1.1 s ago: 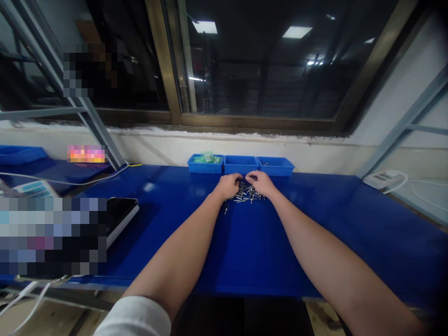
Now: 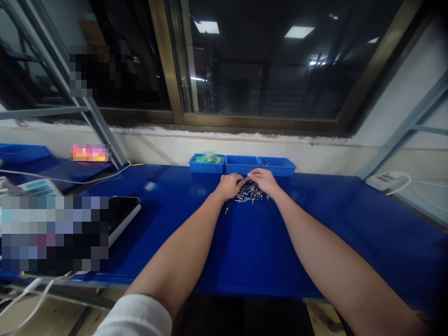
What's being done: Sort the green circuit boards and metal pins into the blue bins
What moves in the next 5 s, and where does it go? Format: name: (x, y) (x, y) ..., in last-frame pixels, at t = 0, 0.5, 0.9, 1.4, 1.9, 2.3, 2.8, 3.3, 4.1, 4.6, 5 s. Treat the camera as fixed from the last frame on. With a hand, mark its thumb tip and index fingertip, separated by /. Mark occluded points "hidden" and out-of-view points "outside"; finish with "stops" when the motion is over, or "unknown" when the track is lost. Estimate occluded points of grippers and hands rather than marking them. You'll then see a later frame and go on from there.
metal pin: hidden hidden hidden hidden hidden (246, 180) (259, 162) hidden hidden hidden hidden
left hand: (245, 181)/(245, 183) (243, 178)/(242, 181) (239, 177)/(239, 174) (236, 181)/(241, 176) (240, 184)/(247, 182) (242, 180)/(243, 182) (239, 176)/(240, 174) (234, 178)/(238, 174) (241, 183)/(243, 182) stops
right hand: (247, 175)/(250, 175) (246, 177)/(245, 173) (261, 170)/(268, 158) (261, 174)/(258, 171) (248, 181)/(246, 183) (246, 177)/(244, 178) (259, 170)/(261, 160) (261, 173)/(259, 167) (246, 182)/(245, 184) stops

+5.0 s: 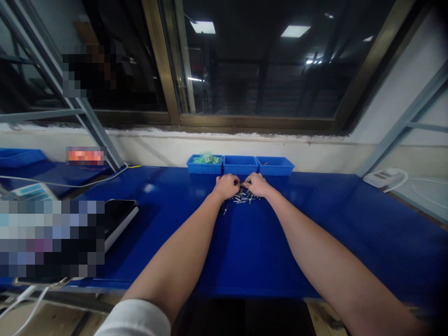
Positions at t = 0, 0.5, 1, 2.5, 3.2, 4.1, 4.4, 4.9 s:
left hand: (239, 184)/(240, 184) (240, 184)/(241, 185) (239, 178)/(241, 180) (229, 180)/(232, 178) (240, 184)/(244, 182) (238, 177)/(238, 174) stops
right hand: (242, 184)/(244, 187) (245, 181)/(245, 184) (245, 178)/(243, 175) (254, 173)/(254, 161) (246, 181)/(245, 182) (249, 175)/(247, 171) (263, 169)/(263, 161) (260, 172)/(264, 161)

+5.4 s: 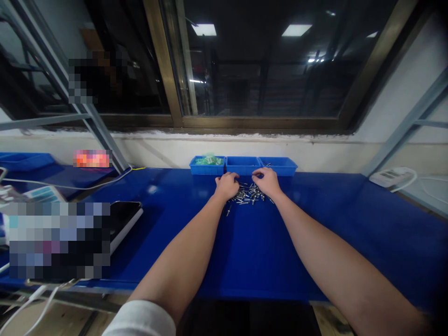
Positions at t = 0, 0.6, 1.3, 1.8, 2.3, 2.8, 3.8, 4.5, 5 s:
pile of metal pins: (249, 194) (249, 194) (249, 194) (249, 194) (249, 194) (249, 194) (249, 184) (253, 193) (253, 193)
left hand: (234, 181)/(240, 178) (238, 181)/(241, 179) (241, 178)/(240, 179) (240, 177)/(240, 177) (233, 170)/(234, 170) (230, 175)/(226, 169) (250, 197)/(244, 178) (227, 183)/(229, 180) (228, 179)/(229, 177)
right hand: (254, 176)/(252, 175) (248, 180)/(248, 182) (251, 176)/(248, 172) (258, 175)/(264, 160) (269, 166)/(273, 157) (277, 169)/(280, 166) (250, 171)/(244, 176) (257, 177)/(255, 182) (263, 181)/(262, 180)

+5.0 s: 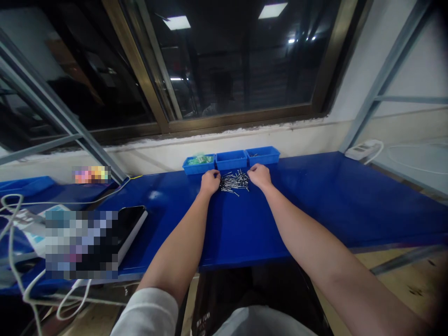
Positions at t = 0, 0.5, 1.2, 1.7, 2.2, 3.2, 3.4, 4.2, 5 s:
metal pin: hidden hidden hidden (237, 170) (250, 163) hidden hidden hidden hidden
left hand: (219, 174)/(220, 173) (219, 175)/(220, 175) (234, 174)/(235, 169) (233, 171)/(235, 174) (227, 170)/(224, 164) (229, 175)/(229, 172) (235, 175)/(236, 172) (230, 172)/(232, 173) (224, 175)/(225, 172)
right hand: (250, 172)/(249, 170) (258, 169)/(258, 168) (239, 172)/(237, 173) (238, 168)/(239, 170) (252, 162)/(250, 161) (248, 168)/(248, 169) (240, 170)/(240, 175) (242, 164)/(242, 168) (250, 166)/(249, 158)

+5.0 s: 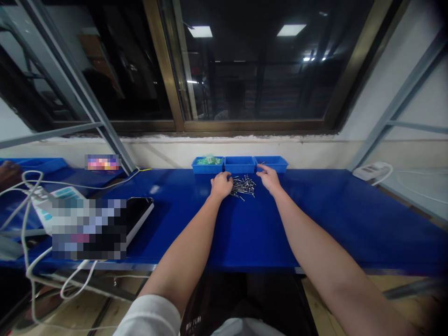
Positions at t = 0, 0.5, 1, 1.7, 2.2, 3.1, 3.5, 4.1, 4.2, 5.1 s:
left hand: (231, 178)/(232, 175) (227, 178)/(228, 177) (230, 177)/(229, 177) (235, 176)/(238, 178) (230, 172)/(231, 171) (226, 187)/(224, 192) (232, 180)/(230, 185) (226, 177)/(225, 181) (225, 175)/(225, 179) (231, 177)/(231, 178)
right hand: (258, 173)/(257, 165) (249, 177)/(250, 174) (248, 176)/(249, 176) (243, 177)/(240, 173) (249, 175)/(247, 173) (251, 181)/(249, 177) (248, 182)/(246, 179) (242, 187)/(243, 186) (241, 189)/(241, 187) (240, 184)/(240, 186)

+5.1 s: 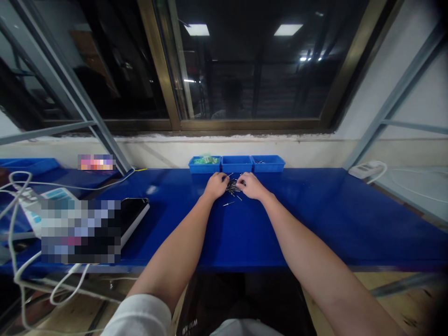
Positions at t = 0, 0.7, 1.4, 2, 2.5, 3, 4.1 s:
left hand: (229, 177)/(229, 177) (236, 179)/(236, 183) (229, 176)/(229, 174) (221, 177)/(221, 174) (225, 178)/(224, 175) (227, 178)/(226, 177) (235, 177)/(237, 179)
right hand: (238, 184)/(238, 186) (240, 175)/(238, 173) (256, 171)/(256, 160) (259, 174)/(257, 168) (243, 190)/(244, 190) (242, 190)/(243, 191) (245, 175)/(244, 177)

